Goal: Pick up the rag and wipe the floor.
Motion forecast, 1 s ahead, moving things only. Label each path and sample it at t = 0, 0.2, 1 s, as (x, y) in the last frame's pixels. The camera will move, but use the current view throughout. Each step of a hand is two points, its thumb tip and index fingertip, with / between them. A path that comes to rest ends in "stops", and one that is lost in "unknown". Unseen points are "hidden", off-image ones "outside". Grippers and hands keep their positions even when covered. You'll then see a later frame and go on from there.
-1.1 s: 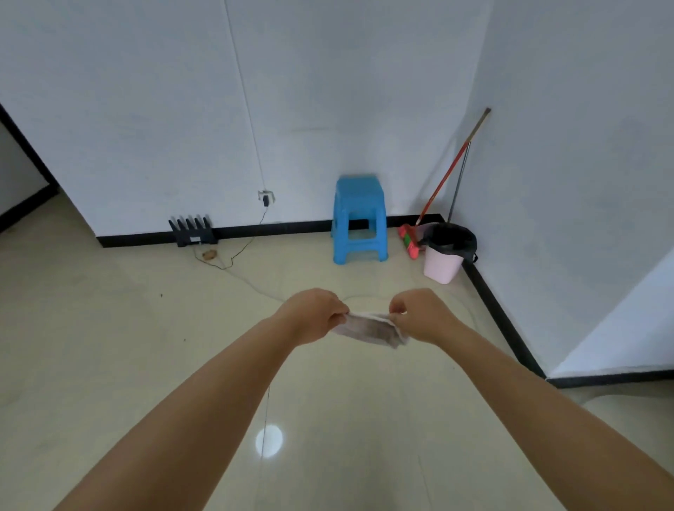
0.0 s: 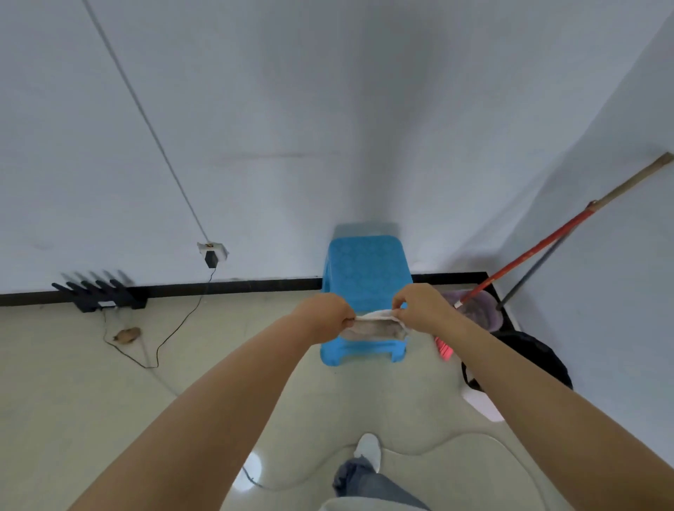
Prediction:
dirty white rag: (374, 326) (370, 262) (365, 263)
left hand: (348, 314)/(343, 322) (348, 252)/(342, 263) (354, 272)/(355, 275)
right hand: (396, 307)/(393, 314) (389, 249)/(384, 254) (377, 260)/(377, 262)

